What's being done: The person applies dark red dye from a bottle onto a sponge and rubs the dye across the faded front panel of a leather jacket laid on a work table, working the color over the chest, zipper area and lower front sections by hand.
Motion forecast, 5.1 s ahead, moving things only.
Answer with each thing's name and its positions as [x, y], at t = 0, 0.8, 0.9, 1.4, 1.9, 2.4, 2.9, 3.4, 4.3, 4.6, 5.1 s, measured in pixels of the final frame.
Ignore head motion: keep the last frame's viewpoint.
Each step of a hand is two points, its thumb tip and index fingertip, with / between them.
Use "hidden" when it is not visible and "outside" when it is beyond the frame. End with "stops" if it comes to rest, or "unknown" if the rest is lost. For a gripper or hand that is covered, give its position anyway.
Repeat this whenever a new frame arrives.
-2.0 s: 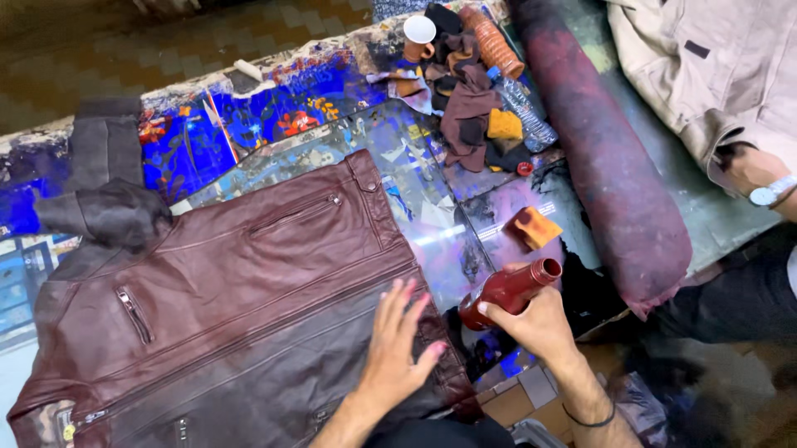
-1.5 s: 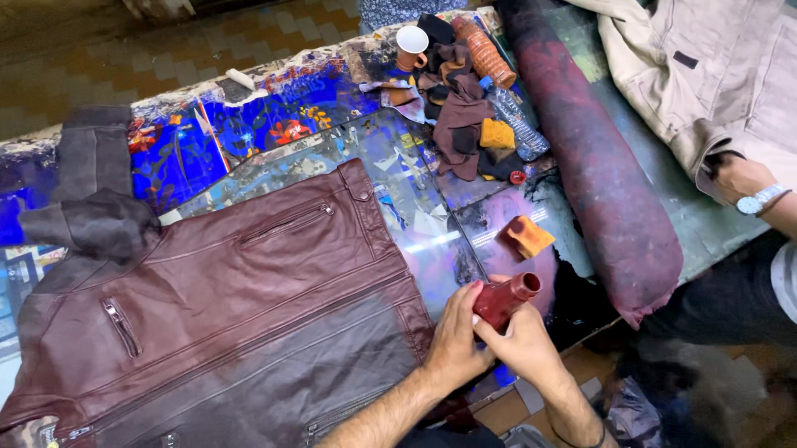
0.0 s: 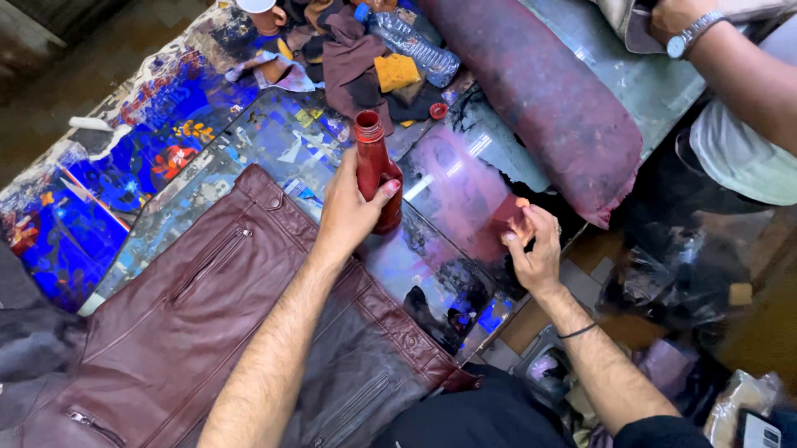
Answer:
red plastic dye bottle: [376, 174] [398, 185] [398, 177] [397, 169] [402, 170] [407, 173] [392, 175] [390, 177] [402, 181] [401, 182] [408, 181]
orange sponge stained with red dye: [514, 215] [508, 215] [508, 209] [519, 203] [525, 202] [524, 203] [555, 204] [555, 204] [516, 204] stops
left hand: [394, 183]/[371, 153] [416, 191]/[389, 159] [416, 185]/[393, 152] [413, 173]/[388, 141] [419, 178]/[397, 147] [427, 181]/[402, 148] [413, 181]/[389, 150] [407, 184]/[384, 149] [419, 186]/[394, 150] [419, 193]/[396, 163] [429, 188]/[403, 162]
right hand: [509, 232]/[526, 207] [498, 233]/[518, 205] [497, 229]/[517, 202] [502, 221]/[524, 194] [508, 221]/[527, 193] [504, 223]/[518, 189] [494, 177]/[491, 148] [522, 37]/[553, 7] [503, 219]/[510, 192] [501, 223]/[509, 196] [499, 224]/[507, 198]

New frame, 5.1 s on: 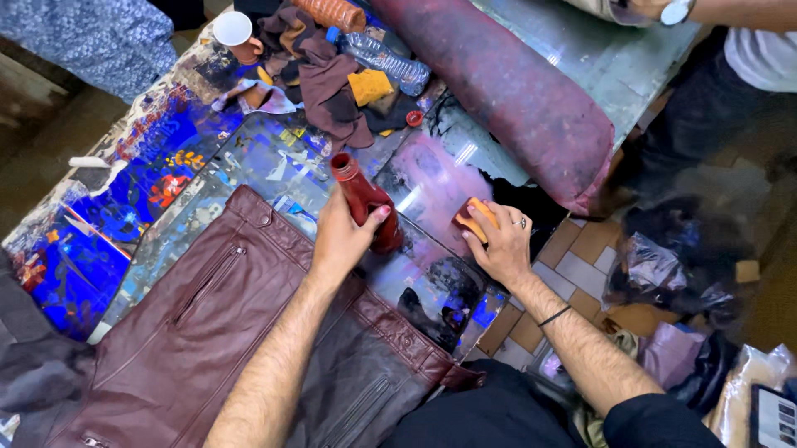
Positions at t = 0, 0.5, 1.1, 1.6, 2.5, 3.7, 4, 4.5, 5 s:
red plastic dye bottle: [366, 204] [382, 208] [385, 195] [382, 161] [352, 173] stops
left hand: [387, 208]/[359, 185] [400, 213]/[375, 188] [403, 204]/[382, 179] [385, 194]/[366, 156] [368, 175]/[369, 150] [372, 168]/[373, 145] stops

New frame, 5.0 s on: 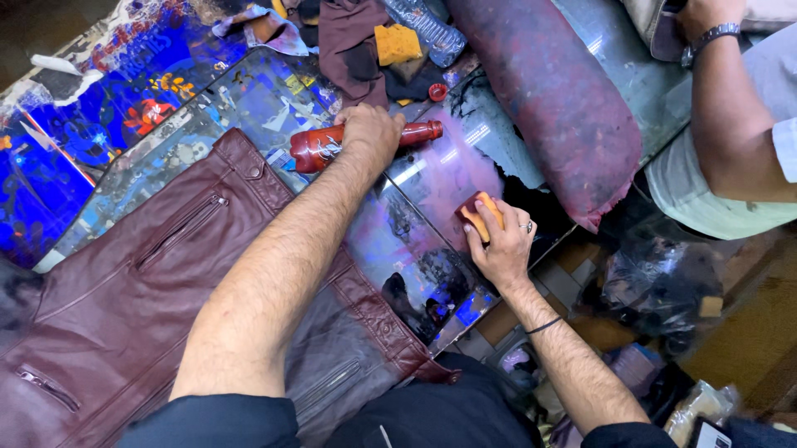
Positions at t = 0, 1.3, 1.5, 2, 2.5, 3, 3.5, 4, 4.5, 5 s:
red plastic dye bottle: [362, 141] [362, 141] [364, 141] [397, 131] [365, 61] [371, 66] [363, 77] stops
orange sponge stained with red dye: [481, 214] [480, 215] [480, 215] [479, 118] [493, 200] [477, 167] [480, 194] [484, 195] [420, 262] [348, 261]
left hand: [384, 139]/[389, 118] [383, 141]/[388, 119] [386, 138]/[390, 119] [392, 154]/[405, 112] [388, 45]/[348, 2] [384, 65]/[332, 14] [274, 296]/[251, 270] outside outside/[154, 440] [323, 311]/[271, 261]
right hand: [469, 229]/[479, 203] [470, 229]/[479, 203] [470, 230]/[479, 204] [492, 104]/[478, 99] [496, 197]/[499, 175] [471, 178]/[475, 156] [485, 211]/[481, 197] [497, 203]/[486, 195] [437, 255]/[427, 238] [352, 277]/[345, 266]

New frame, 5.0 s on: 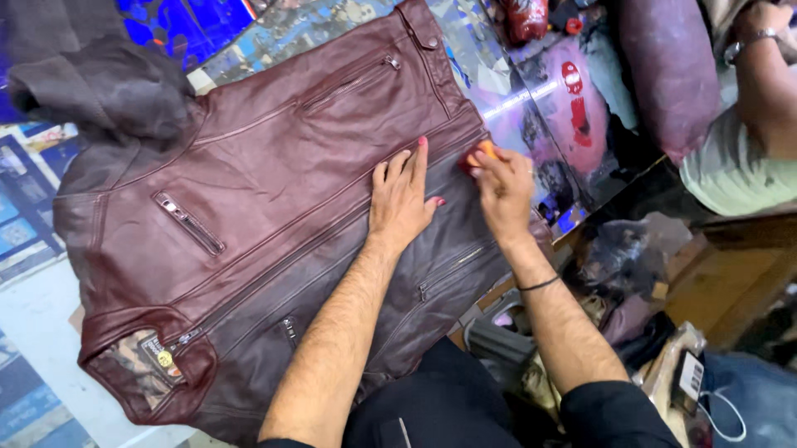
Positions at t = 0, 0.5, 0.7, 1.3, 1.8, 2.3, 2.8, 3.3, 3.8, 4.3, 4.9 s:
orange sponge stained with red dye: [481, 156] [473, 156] [485, 152] [482, 156] [481, 157] [462, 174] [452, 175] [431, 193] [445, 188] [496, 140] [459, 152]
left hand: [442, 203]/[421, 138] [447, 210]/[422, 146] [428, 223]/[411, 174] [397, 249]/[367, 197] [398, 249]/[369, 198] [398, 247]/[369, 198] [399, 248]/[370, 197] [399, 248]/[370, 198] [398, 247]/[369, 197] [405, 232]/[377, 188] [428, 219]/[393, 170]
right hand: [478, 172]/[479, 159] [471, 168]/[468, 161] [479, 170]/[476, 157] [477, 171]/[475, 163] [483, 174]/[475, 168] [484, 177]/[478, 170] [470, 179]/[465, 177] [452, 194]/[443, 193] [463, 193]/[456, 186] [493, 158]/[488, 146] [456, 168]/[448, 163]

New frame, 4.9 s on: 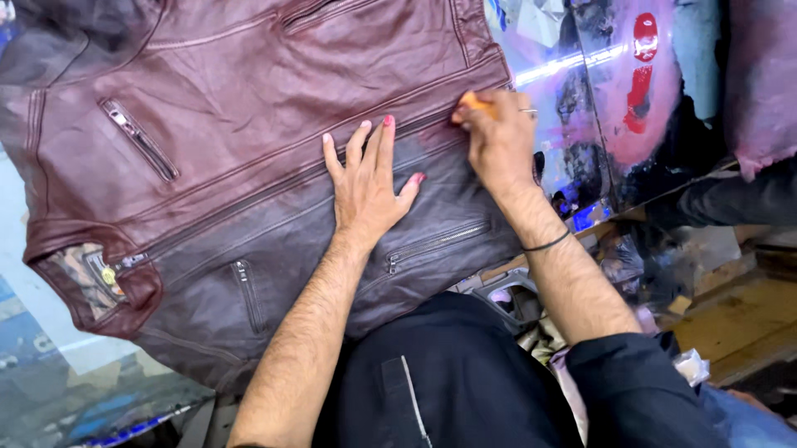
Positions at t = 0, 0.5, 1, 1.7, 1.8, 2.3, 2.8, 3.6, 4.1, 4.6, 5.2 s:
orange sponge stained with red dye: [473, 108] [565, 90] [653, 72] [634, 125] [555, 133] [395, 155] [431, 134] [435, 143] [393, 158] [333, 195] [488, 119]
left hand: [421, 181]/[387, 117] [416, 180]/[385, 121] [414, 180]/[385, 123] [380, 175]/[356, 113] [377, 178]/[350, 111] [383, 198]/[347, 118] [386, 200]/[350, 125] [357, 216]/[324, 140] [332, 227]/[300, 150] [331, 231]/[302, 151] [328, 231]/[295, 151]
right hand: [466, 128]/[457, 119] [559, 113]/[561, 99] [648, 82]/[653, 70] [612, 121]/[625, 104] [544, 138]/[552, 121] [415, 160]/[406, 152] [432, 148]/[428, 138] [438, 166]/[419, 155] [391, 179]/[375, 167] [358, 204]/[339, 188] [477, 147]/[464, 129]

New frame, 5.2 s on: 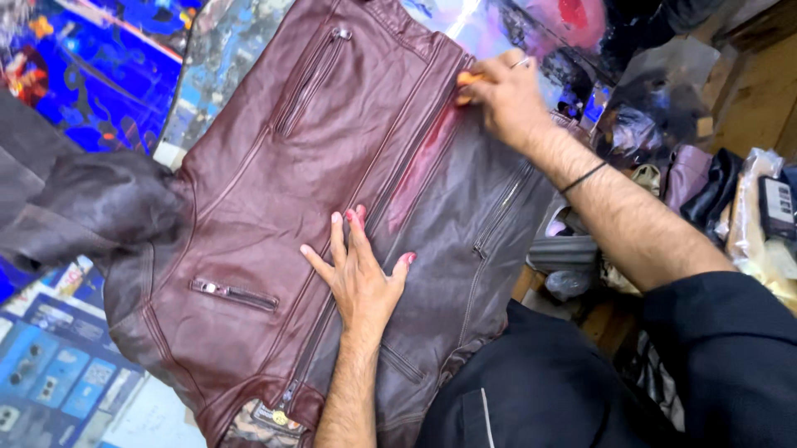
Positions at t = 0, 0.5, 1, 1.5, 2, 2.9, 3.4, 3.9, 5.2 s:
orange sponge stained with red dye: [467, 85] [476, 68] [450, 95] [477, 73] [395, 229] [396, 237] [392, 240] [412, 177] [402, 192]
left hand: [410, 258]/[348, 212] [407, 259]/[346, 212] [407, 258]/[346, 210] [409, 256]/[353, 211] [393, 282]/[331, 242] [397, 284]/[331, 242] [399, 285]/[334, 242] [400, 283]/[333, 242] [394, 278]/[326, 237]
right hand: [473, 112]/[453, 106] [479, 92]/[463, 81] [465, 103]/[449, 101] [482, 92]/[471, 79] [413, 225]/[400, 223] [413, 238]/[397, 227] [407, 236]/[395, 230] [413, 202]/[397, 191] [417, 198]/[404, 198]

